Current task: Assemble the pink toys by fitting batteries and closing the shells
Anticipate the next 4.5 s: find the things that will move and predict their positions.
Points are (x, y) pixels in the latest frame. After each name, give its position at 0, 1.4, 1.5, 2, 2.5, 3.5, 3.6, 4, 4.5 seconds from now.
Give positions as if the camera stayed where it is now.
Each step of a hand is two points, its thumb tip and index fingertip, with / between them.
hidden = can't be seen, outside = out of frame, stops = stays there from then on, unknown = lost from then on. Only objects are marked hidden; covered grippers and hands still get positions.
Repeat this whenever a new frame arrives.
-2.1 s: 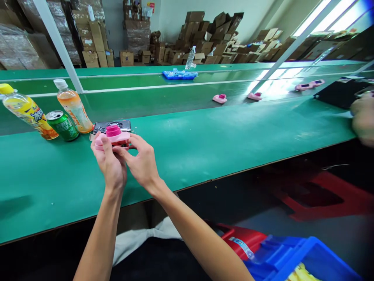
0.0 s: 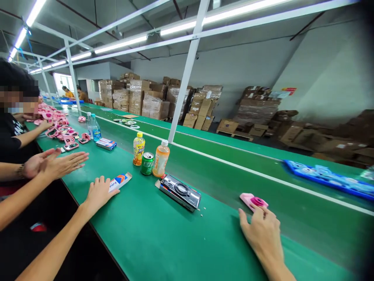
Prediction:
white and blue glue box: (116, 184) (146, 223) (148, 218) (148, 225) (148, 216) (142, 213) (123, 199) (113, 196) (113, 196)
white glue tube: hidden hidden hidden hidden hidden hidden (173, 207) (155, 209) (148, 245)
small white tube cap: hidden hidden hidden hidden hidden hidden (152, 200) (134, 193) (160, 242)
left hand: (121, 187)/(113, 185) (141, 229)/(148, 209) (142, 232)/(150, 210) (142, 243)/(148, 219) (144, 232)/(141, 210) (135, 222)/(133, 203) (124, 209)/(122, 194) (127, 205)/(132, 198) (149, 246)/(149, 239)
right hand: (241, 208)/(247, 201) (161, 226)/(157, 233) (163, 229)/(155, 231) (159, 234)/(154, 237) (161, 224)/(155, 226) unknown

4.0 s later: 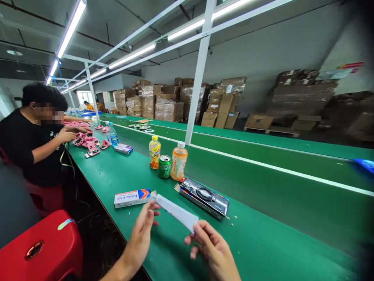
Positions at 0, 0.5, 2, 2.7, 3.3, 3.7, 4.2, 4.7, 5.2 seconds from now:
white glue tube: (176, 212) (172, 249) (148, 280) (127, 248) (141, 255) (151, 255) (153, 257) stops
small white tube cap: (153, 195) (185, 247) hidden (193, 229) (185, 237) (184, 240) (179, 245) (175, 248) (173, 248)
left hand: (147, 206)/(152, 200) (173, 251)/(172, 243) (173, 266)/outside (135, 233)/(135, 249) (148, 246)/(148, 259) (159, 257)/(156, 270) (164, 261)/(158, 275) stops
right hand: (190, 223)/(187, 231) (183, 236)/(188, 253) unknown

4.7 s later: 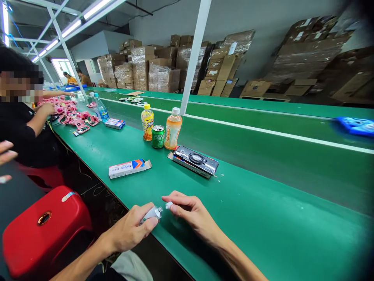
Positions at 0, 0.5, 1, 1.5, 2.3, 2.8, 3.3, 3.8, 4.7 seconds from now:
white glue tube: (150, 215) (151, 215) (153, 218) (152, 219) (155, 229) (155, 238) (164, 226) (163, 210) (150, 230)
small white tube cap: (169, 205) (166, 206) (167, 206) (169, 206) (159, 230) (159, 244) (162, 231) (172, 205) (166, 214)
left hand: (159, 218)/(154, 226) (160, 216)/(154, 226) (158, 202)/(153, 221) (158, 192)/(158, 216) (146, 211)/(142, 234) (143, 220)/(142, 244) unknown
right hand: (168, 205)/(159, 202) (167, 206)/(157, 202) (167, 205)/(157, 200) (165, 204)/(168, 209) (167, 236)/(164, 210) (161, 246)/(151, 235) (166, 244)/(154, 219) (167, 204)/(169, 212) (168, 213)/(173, 224)

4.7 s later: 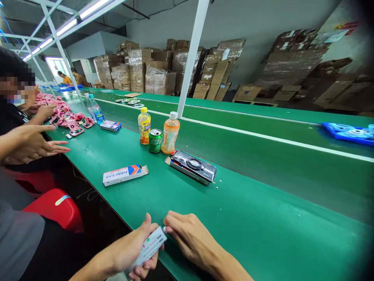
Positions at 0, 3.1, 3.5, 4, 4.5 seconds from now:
white glue tube: (147, 249) (111, 153) stops
small white tube cap: (165, 229) (122, 155) stops
white and blue glue box: (110, 126) (156, 228) (183, 267) (180, 275) outside
left hand: (150, 213)/(160, 249) (143, 198)/(171, 210) (190, 237)/(185, 265) (189, 250)/outside outside
right hand: (166, 226)/(171, 237) (206, 254)/(192, 210) outside/(203, 266) outside outside/(167, 280)

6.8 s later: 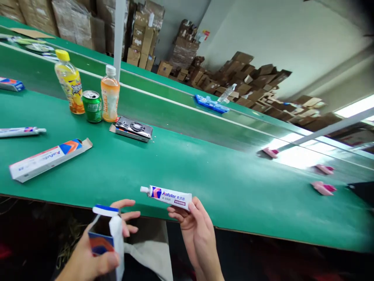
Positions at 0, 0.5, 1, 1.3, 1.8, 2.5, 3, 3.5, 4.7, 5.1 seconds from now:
white and blue glue box: (107, 238) (125, 236) (150, 265) (151, 258) (125, 131) (134, 123) (67, 145) (76, 165) (29, 151) (79, 163)
white glue tube: (169, 197) (132, 208) (144, 213) (141, 208) (152, 144) (133, 98) (53, 123) (92, 160) (12, 123) (68, 141)
small translucent glue nozzle: hidden hidden hidden hidden hidden (121, 170) (108, 150) (108, 146) (45, 76) (80, 113)
left hand: (116, 251)/(126, 235) (142, 265)/(145, 225) (158, 265)/(160, 245) (155, 250)/(158, 232) (137, 142)/(134, 147) (130, 134)/(121, 124) (86, 151)/(81, 150) (98, 153)/(96, 154) (53, 152)/(57, 148) (92, 169)/(90, 162)
right hand: (187, 199)/(187, 207) (147, 221)/(141, 216) (150, 224)/(144, 230) (154, 217)/(145, 211) (157, 171)/(154, 165) (127, 176)/(125, 160) (107, 150)/(103, 149) (111, 140)/(113, 140) (35, 57)/(67, 86) (56, 99)/(80, 105)

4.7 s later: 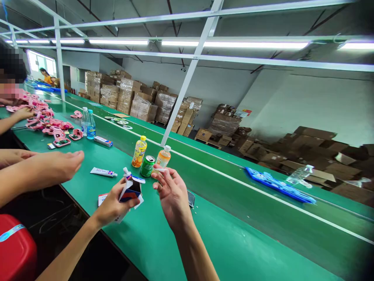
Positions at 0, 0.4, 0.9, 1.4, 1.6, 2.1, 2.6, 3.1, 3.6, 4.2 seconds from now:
white and blue glue box: (129, 195) (144, 212) (147, 221) (151, 222) (155, 214) (164, 226) (171, 243) (161, 230) (150, 216) (154, 218)
white glue tube: (129, 178) (141, 193) (145, 199) (155, 204) (152, 196) (162, 206) (167, 217) (177, 201) (188, 225) (191, 228)
small translucent glue nozzle: (160, 170) (161, 183) (172, 201) (182, 218) (192, 233) (176, 215) hidden hidden hidden hidden
left hand: (141, 200)/(139, 197) (152, 221)/(150, 214) (147, 224)/(152, 215) (152, 226)/(157, 218) (163, 221)/(162, 217) (180, 234)/(178, 223) (174, 253)/(175, 244) (165, 241)/(166, 236) (160, 212)/(154, 224) (158, 217)/(151, 228)
right hand: (164, 168)/(162, 171) (157, 177)/(158, 176) (163, 195)/(159, 196) (181, 216)/(178, 214) (190, 229)/(187, 225) (181, 221)/(177, 209) (172, 204)/(169, 207) (186, 199)/(183, 202) (204, 233)/(201, 226) (202, 234)/(202, 229)

